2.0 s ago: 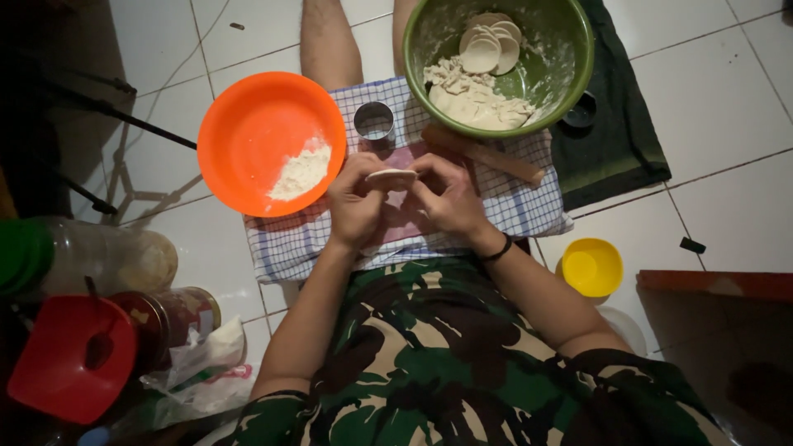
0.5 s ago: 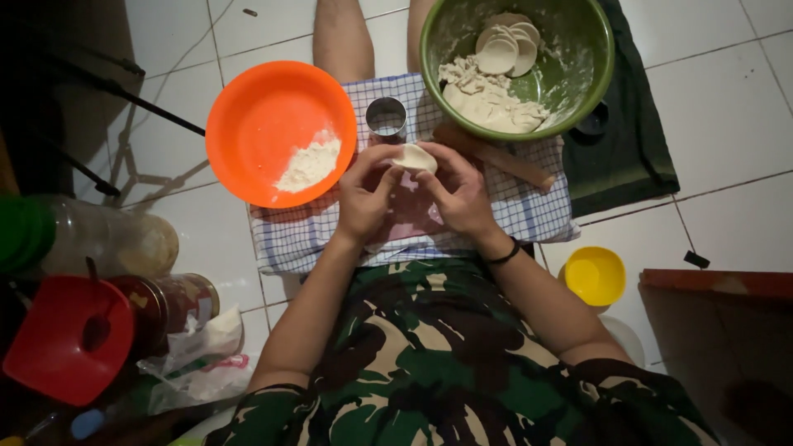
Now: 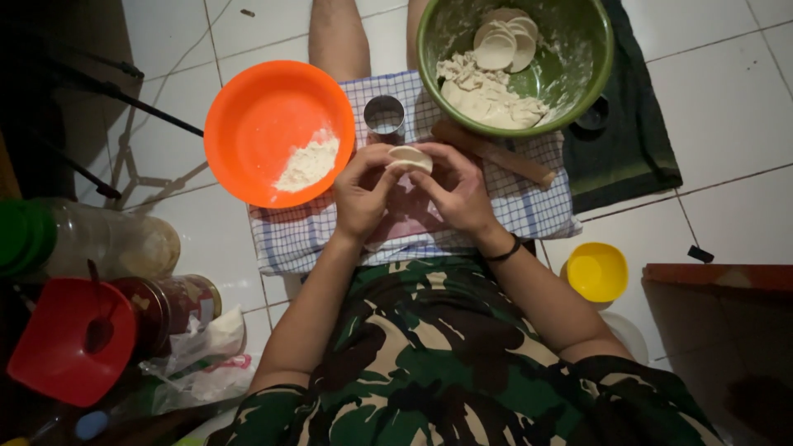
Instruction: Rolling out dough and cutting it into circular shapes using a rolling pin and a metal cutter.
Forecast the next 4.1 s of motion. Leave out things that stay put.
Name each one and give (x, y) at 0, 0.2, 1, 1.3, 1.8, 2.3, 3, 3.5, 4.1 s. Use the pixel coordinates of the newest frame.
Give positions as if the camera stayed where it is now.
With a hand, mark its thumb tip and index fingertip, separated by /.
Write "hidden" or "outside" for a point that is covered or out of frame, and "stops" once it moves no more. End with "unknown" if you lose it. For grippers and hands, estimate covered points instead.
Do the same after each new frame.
round white dough disc: (410, 159) (408, 157) (400, 167) (396, 166) (396, 163) (397, 166) (397, 166) (389, 165) (390, 170)
left hand: (408, 166)/(403, 162) (402, 164)/(400, 163) (403, 164)/(387, 138) (400, 164)/(396, 161) (393, 165)/(390, 145) (405, 170)/(393, 143) (400, 169)/(392, 153) (397, 164)/(393, 165) (406, 167)/(399, 173)
right hand: (407, 174)/(411, 143) (415, 170)/(415, 139) (411, 176)/(420, 135) (400, 183)/(405, 145) (409, 172)/(411, 154) (409, 174)/(406, 168) (409, 173)/(409, 172) (402, 179)/(397, 172) (408, 181)/(403, 170)

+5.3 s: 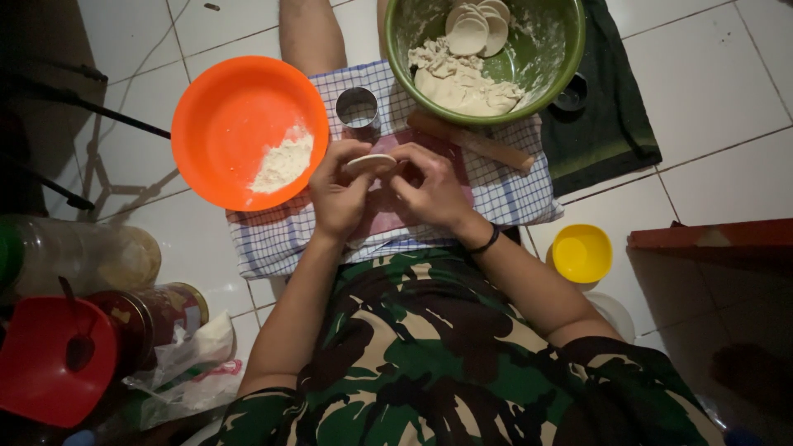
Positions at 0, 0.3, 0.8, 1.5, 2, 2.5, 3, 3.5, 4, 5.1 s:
round white dough disc: (369, 164) (376, 161) (381, 159) (372, 167) (373, 161) (364, 164) (377, 161) (381, 163) stops
left hand: (382, 165)/(369, 144) (380, 163)/(366, 144) (380, 161)/(375, 159) (385, 166)/(379, 168) (381, 163)/(374, 161) (384, 161)/(364, 142) (380, 160)/(379, 157) (385, 164)/(382, 160) (387, 167)/(383, 162) (370, 151)/(376, 150)
right hand: (388, 179)/(380, 167) (389, 166)/(384, 161) (395, 164)/(393, 158) (391, 174)/(384, 172) (392, 171)/(386, 167) (379, 179)/(371, 150) (388, 171)/(392, 154) (396, 167)/(403, 142) (389, 175)/(396, 140) (392, 168)/(406, 123)

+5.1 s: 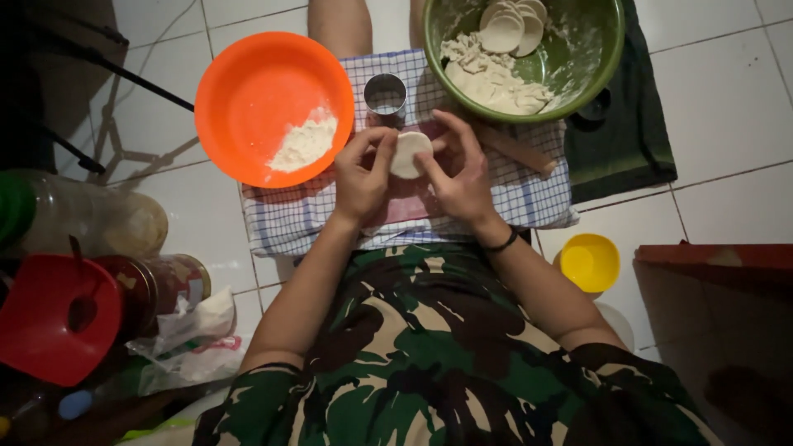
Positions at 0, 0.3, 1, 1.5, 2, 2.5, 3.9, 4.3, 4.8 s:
wooden rolling pin: (498, 142) (498, 142) (492, 129) (425, 166) (416, 162) (419, 150) (421, 155) (420, 166) (424, 161)
left hand: (397, 138)/(403, 137) (408, 164)/(398, 141) (418, 176)/(416, 168) (403, 167)/(405, 155) (407, 188)/(399, 147) (404, 161)/(396, 131) (407, 169)/(403, 138) (407, 190)/(400, 153) (416, 192)/(403, 155)
right hand: (417, 157)/(436, 113) (449, 165)/(452, 141) (509, 155)/(515, 148) (435, 176)/(417, 151) (432, 177)/(418, 144) (441, 167)/(424, 137) (431, 163)/(426, 130) (438, 180)/(431, 147) (436, 180)/(443, 145)

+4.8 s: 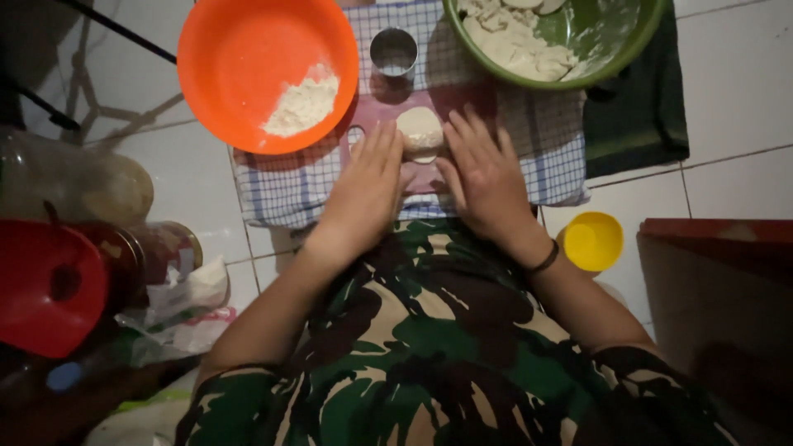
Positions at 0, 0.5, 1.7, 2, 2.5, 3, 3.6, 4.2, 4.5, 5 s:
round white dough disc: (420, 134) (420, 134) (420, 134) (420, 134) (424, 149) (415, 157) stops
wooden rolling pin: (424, 142) (422, 145) (421, 150) (426, 166) (524, 152) (506, 143) (483, 141) (425, 157) (427, 141) (428, 158)
left hand: (414, 173)/(399, 132) (412, 179)/(393, 130) (412, 175)/(391, 124) (397, 189)/(414, 128) (410, 177)/(433, 127) (416, 170)/(416, 131) (386, 133)/(398, 112) (403, 194)/(389, 148) (403, 159)/(387, 118) (401, 183)/(393, 142)
right hand: (435, 161)/(444, 122) (441, 159)/(437, 120) (435, 160)/(432, 125) (445, 163)/(430, 146) (549, 167)/(535, 141) (534, 155)/(514, 132) (513, 148)/(492, 129) (443, 167)/(437, 134) (441, 140)/(442, 108) (444, 158)/(437, 128)

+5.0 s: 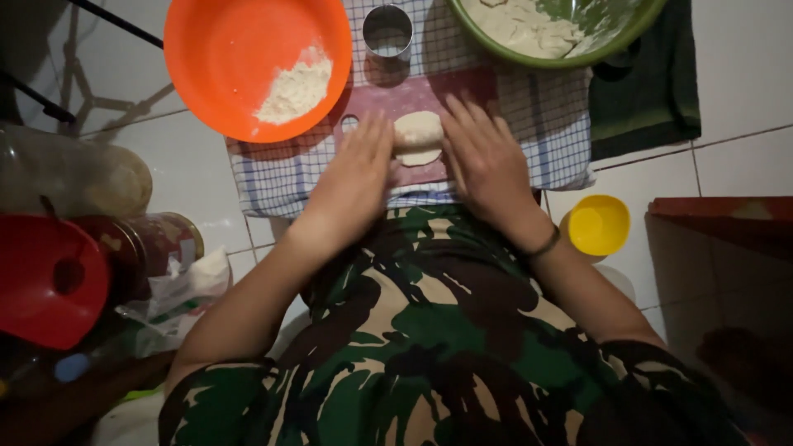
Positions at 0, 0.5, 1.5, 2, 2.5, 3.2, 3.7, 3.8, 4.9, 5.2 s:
round white dough disc: (419, 138) (419, 138) (419, 138) (419, 138) (419, 138) (420, 139) (421, 138) (421, 136) (412, 121) (412, 121)
wooden rolling pin: (426, 139) (427, 158) (424, 144) (428, 135) (427, 133) (429, 155) (430, 160) (430, 159) (418, 124) (422, 138)
left hand: (398, 165)/(390, 123) (404, 192)/(396, 154) (399, 179)/(390, 140) (404, 156)/(387, 115) (402, 150)/(390, 106) (414, 141)/(404, 118) (405, 135)/(403, 119) (408, 128)/(402, 120) (397, 147)/(387, 106) (400, 177)/(395, 138)
right hand: (443, 139)/(435, 107) (453, 171)/(445, 143) (448, 154)/(437, 122) (441, 132)/(437, 99) (444, 130)/(444, 98) (449, 158)/(441, 143) (449, 164)/(443, 146) (446, 164)/(444, 146) (436, 134)/(430, 98) (444, 153)/(438, 116)

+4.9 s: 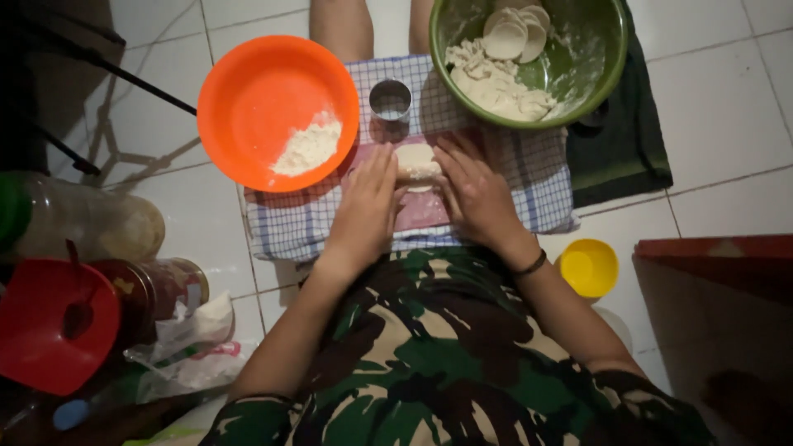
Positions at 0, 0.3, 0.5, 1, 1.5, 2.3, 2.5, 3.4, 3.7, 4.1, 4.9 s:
wooden rolling pin: (423, 170) (426, 182) (426, 182) (422, 183) (424, 188) (421, 169) (422, 168) (419, 185) (419, 166) (417, 159) (415, 150)
left hand: (404, 190)/(395, 155) (406, 216)/(401, 182) (405, 206)/(398, 167) (408, 217)/(396, 177) (415, 221)/(397, 182) (416, 184)/(395, 145) (413, 175)/(393, 140) (405, 216)/(386, 175) (410, 178)/(385, 140) (411, 195)/(392, 155) (412, 168)/(385, 132)
right hand: (438, 178)/(433, 148) (446, 195)/(440, 163) (445, 187)/(439, 156) (440, 201)/(438, 165) (443, 206)/(440, 169) (439, 179)/(436, 144) (436, 177)/(434, 146) (441, 203)/(435, 169) (431, 171)/(426, 133) (428, 182)/(426, 144) (423, 165)/(425, 130)

